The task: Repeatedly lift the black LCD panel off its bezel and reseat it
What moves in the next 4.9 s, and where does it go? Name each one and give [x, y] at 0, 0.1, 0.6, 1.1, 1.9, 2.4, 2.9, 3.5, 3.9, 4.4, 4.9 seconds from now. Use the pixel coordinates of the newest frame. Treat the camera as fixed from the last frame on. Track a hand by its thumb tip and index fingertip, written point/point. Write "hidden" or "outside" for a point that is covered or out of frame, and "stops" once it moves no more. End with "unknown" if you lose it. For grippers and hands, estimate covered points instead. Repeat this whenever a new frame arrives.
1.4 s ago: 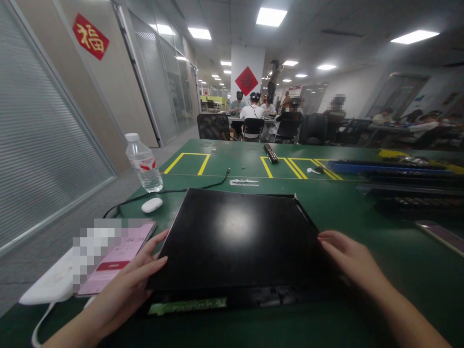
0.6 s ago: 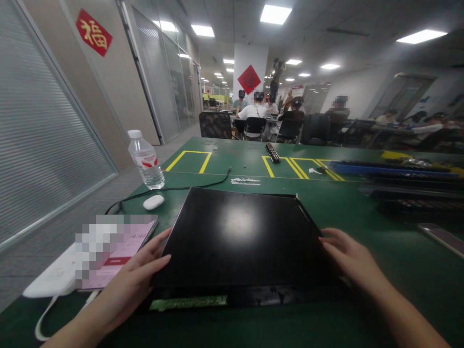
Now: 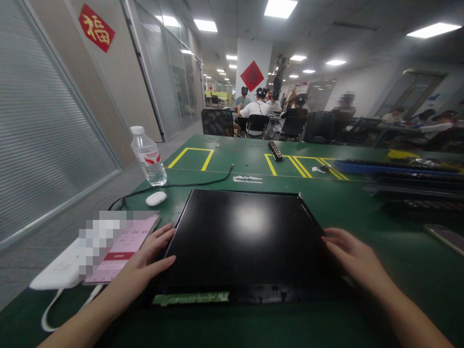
left hand: [174, 249]/[180, 229] [175, 249]/[180, 230] [180, 253]/[183, 233] [181, 252]/[184, 232] [175, 278]/[186, 245] [167, 281]/[187, 252] [166, 281]/[190, 259] [171, 257]/[178, 244] [168, 257]/[182, 245] [179, 258]/[181, 246] [177, 256]/[181, 245]

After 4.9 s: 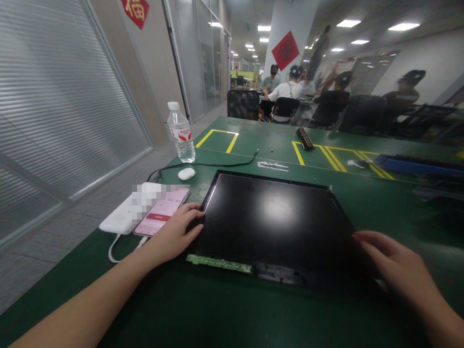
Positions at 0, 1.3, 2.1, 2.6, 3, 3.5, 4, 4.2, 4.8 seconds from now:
left hand: [204, 225]/[207, 217] [211, 244]/[206, 217] [205, 246]/[207, 216] [204, 224]/[206, 216] [211, 241]/[207, 217] [209, 241]/[207, 217] [205, 225]/[206, 217] [211, 242]/[207, 217] [213, 228]/[205, 217]

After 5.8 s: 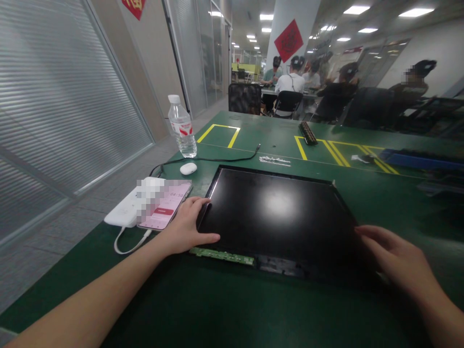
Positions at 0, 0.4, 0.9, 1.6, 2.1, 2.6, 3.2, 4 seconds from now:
left hand: [217, 235]/[210, 202] [215, 215]/[209, 198] [207, 213]/[210, 200] [214, 234]/[213, 200] [206, 233]/[212, 201] [216, 238]/[211, 199] [213, 215]/[211, 199] [203, 215]/[209, 201]

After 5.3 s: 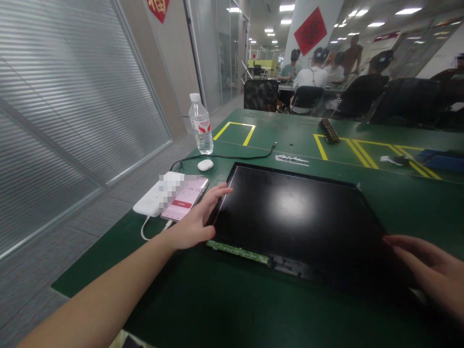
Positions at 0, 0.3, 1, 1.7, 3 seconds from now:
black LCD panel: [294, 213] [294, 215] [295, 210] [294, 212] [297, 203]
left hand: [217, 230]/[233, 192] [223, 212]/[223, 192] [223, 203]/[223, 185] [232, 219]/[229, 192] [231, 224]/[226, 181]
right hand: [394, 244]/[388, 244] [398, 244]/[394, 239] [393, 244]/[390, 236] [394, 244]/[388, 236] [395, 242]/[393, 233]

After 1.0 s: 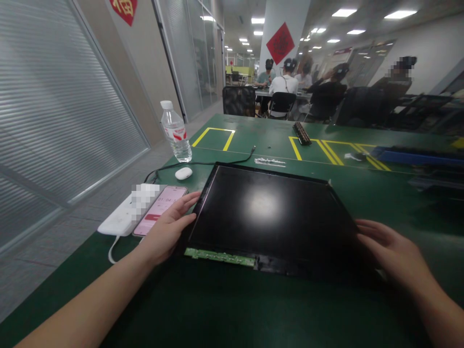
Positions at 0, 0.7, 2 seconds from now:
left hand: [201, 213]/[202, 193] [210, 229]/[209, 200] [209, 234]/[204, 189]

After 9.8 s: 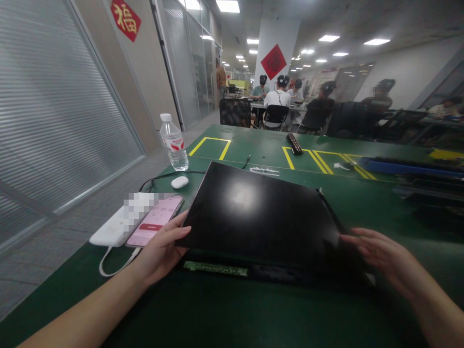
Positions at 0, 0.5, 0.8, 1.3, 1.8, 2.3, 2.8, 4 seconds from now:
right hand: [358, 235]/[352, 232] [356, 236]/[352, 233] [356, 235]/[352, 233] [352, 236]/[348, 236] [347, 241]/[345, 240] [348, 241]/[348, 233] stops

